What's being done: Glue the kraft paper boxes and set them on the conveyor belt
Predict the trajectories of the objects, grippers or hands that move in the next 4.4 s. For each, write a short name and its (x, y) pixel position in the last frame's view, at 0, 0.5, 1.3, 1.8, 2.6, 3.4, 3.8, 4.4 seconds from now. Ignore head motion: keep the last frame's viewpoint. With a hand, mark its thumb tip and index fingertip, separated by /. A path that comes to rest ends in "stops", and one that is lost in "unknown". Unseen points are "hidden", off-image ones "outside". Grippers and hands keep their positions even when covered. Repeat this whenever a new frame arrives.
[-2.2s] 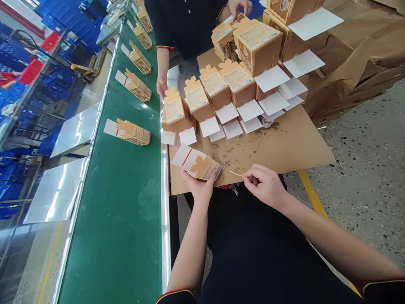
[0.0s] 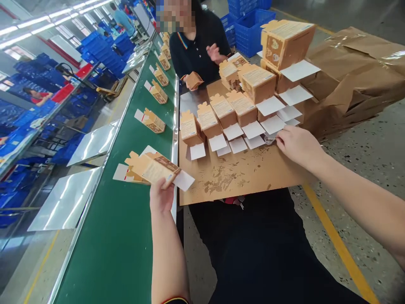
thin glue swab: (273, 139) (250, 163) (232, 184) (251, 182) (262, 177) (270, 174) (274, 152) (273, 139)
kraft paper box: (155, 169) (193, 172) (204, 170) (206, 170) (138, 196) (156, 139) stops
kraft paper box: (190, 128) (190, 128) (190, 128) (190, 128) (190, 128) (174, 130) (170, 131) (199, 171)
left hand: (165, 176)/(162, 167) (210, 177)/(197, 168) (217, 181)/(200, 171) (218, 180)/(197, 172) (159, 192)/(139, 198) (162, 133)/(161, 135) (168, 132)/(164, 135) (210, 178)/(199, 169)
right hand: (269, 137)/(283, 146) (258, 165)/(258, 170) (238, 186)/(238, 193) (258, 184)/(260, 192) (270, 179)/(270, 183) (278, 177)/(279, 183) (282, 154)/(283, 161) (277, 139)/(282, 144)

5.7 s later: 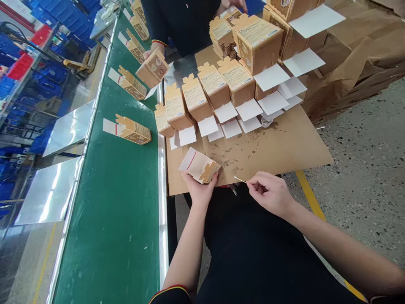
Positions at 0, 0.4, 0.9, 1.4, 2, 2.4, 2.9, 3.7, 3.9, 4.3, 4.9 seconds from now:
thin glue swab: (240, 179) (254, 173) (272, 162) (258, 156) (270, 123) (226, 168) (216, 179) (237, 178) (241, 174) (255, 165) (253, 160)
kraft paper box: (201, 166) (134, 182) (113, 129) stops
kraft paper box: (153, 69) (153, 69) (153, 69) (156, 109) (168, 167) (180, 164) (188, 167) (196, 168) (143, 179) (115, 186) (112, 143)
left hand: (216, 173)/(193, 170) (163, 177)/(136, 187) (129, 185)/(98, 197) (156, 113)/(155, 119) (184, 177)/(177, 163) (200, 174)/(186, 164) (206, 175)/(186, 164) (211, 179)/(198, 167) (174, 180)/(149, 173) (148, 191)/(122, 193) (156, 107)/(153, 115)
right hand: (251, 184)/(253, 193) (263, 175)/(265, 185) (278, 163)/(280, 171) (269, 157)/(267, 165) (265, 120)/(279, 127) (235, 170)/(235, 177) (222, 180)/(224, 189) (246, 182)/(248, 191) (250, 176)/(252, 186) (264, 168)/(265, 175) (261, 161)/(261, 168)

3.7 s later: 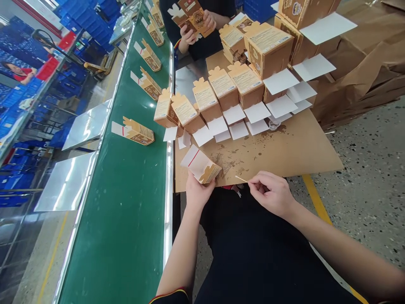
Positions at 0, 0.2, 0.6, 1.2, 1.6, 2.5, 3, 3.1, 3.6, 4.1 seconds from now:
thin glue swab: (242, 179) (247, 175) (261, 166) (258, 162) (280, 125) (219, 171) (229, 178) (236, 176) (243, 173) (269, 162)
kraft paper box: (202, 166) (154, 173) (127, 180) (131, 88) stops
kraft paper box: (166, 108) (166, 108) (166, 108) (167, 108) (134, 138) (189, 162) (196, 165) (196, 164) (159, 173) (120, 146)
left hand: (216, 179)/(204, 167) (180, 178)/(157, 170) (154, 188)/(130, 188) (166, 107)/(164, 115) (148, 150)/(145, 146) (202, 169)/(189, 159) (211, 174)/(193, 164) (211, 175)/(192, 164) (180, 177)/(159, 174) (107, 189)/(71, 198)
right hand: (251, 183)/(253, 193) (256, 177)/(256, 187) (270, 170)/(271, 177) (267, 163)/(267, 170) (287, 128)/(290, 133) (224, 173)/(225, 181) (237, 180)/(237, 188) (246, 180)/(247, 188) (251, 175)/(253, 183) (274, 165)/(276, 172)

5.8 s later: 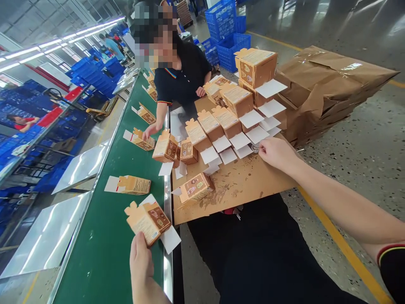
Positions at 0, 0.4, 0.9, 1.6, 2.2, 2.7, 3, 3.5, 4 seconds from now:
thin glue swab: (256, 148) (253, 164) (223, 193) (237, 196) (243, 194) (247, 185) (261, 178) (259, 175) (262, 159)
kraft paper box: (151, 221) (181, 212) (186, 202) (194, 200) (181, 206) (129, 228) (138, 175) stops
kraft paper box: (195, 187) (195, 187) (195, 187) (195, 187) (195, 187) (195, 187) (195, 187) (195, 189) (187, 188)
left hand: (138, 229)/(144, 226) (187, 218)/(176, 202) (198, 202)/(180, 197) (210, 204)/(184, 204) (195, 207)/(171, 211) (154, 220)/(128, 232) (152, 224)/(138, 229) (200, 192)/(202, 175) (178, 190)/(176, 177)
right hand: (262, 148)/(263, 153) (262, 165)/(260, 170) (228, 194)/(229, 201) (245, 197)/(246, 204) (251, 195)/(253, 203) (255, 187)/(255, 191) (267, 180)/(267, 183) (265, 176)/(268, 182) (272, 162)/(270, 165)

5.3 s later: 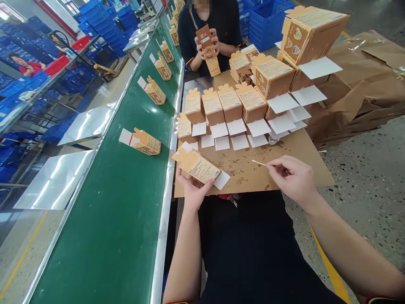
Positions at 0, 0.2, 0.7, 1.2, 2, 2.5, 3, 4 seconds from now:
thin glue swab: (260, 163) (247, 170) (221, 176) (238, 182) (260, 175) (281, 167) (281, 166) (266, 152)
kraft paper box: (198, 167) (185, 169) (193, 167) (202, 167) (123, 185) (138, 120) stops
kraft paper box: hidden hidden (181, 117) (181, 117) (181, 117) (181, 117) (171, 119) (195, 165)
left hand: (212, 179)/(184, 163) (201, 176)/(184, 161) (208, 174)/(186, 164) (213, 177)/(190, 169) (151, 181)/(122, 188) (152, 146)/(150, 147) (171, 126)/(172, 124) (207, 174)/(193, 162)
right hand: (270, 165)/(268, 171) (256, 172)/(254, 178) (225, 178)/(226, 186) (247, 186)/(247, 193) (269, 179)/(269, 185) (290, 172)/(289, 174) (289, 170)/(288, 174) (272, 157)/(269, 160)

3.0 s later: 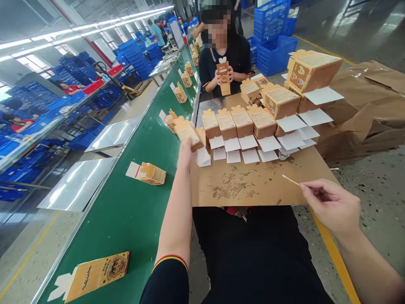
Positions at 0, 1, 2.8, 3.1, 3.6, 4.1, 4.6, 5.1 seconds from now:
thin glue swab: (291, 181) (275, 167) (262, 190) (262, 185) (265, 188) (285, 187) (243, 190) (233, 188)
kraft paper box: (189, 133) (208, 175) (170, 200) (124, 229) (132, 210) stops
kraft paper box: hidden (195, 129) (195, 129) (195, 129) (195, 129) (188, 134) (210, 172) (213, 170)
left hand: (187, 139)/(186, 138) (217, 185)/(204, 173) (178, 203)/(158, 202) (145, 222)/(115, 234) (158, 157)/(153, 157) (184, 139)/(183, 143) (220, 179)/(204, 167) (223, 179)/(205, 169)
right hand: (300, 185)/(298, 189) (281, 172)/(279, 175) (271, 195)/(271, 201) (270, 188)/(271, 194) (272, 190)/(274, 198) (296, 190)/(293, 198) (249, 192)/(250, 199) (235, 190)/(237, 197)

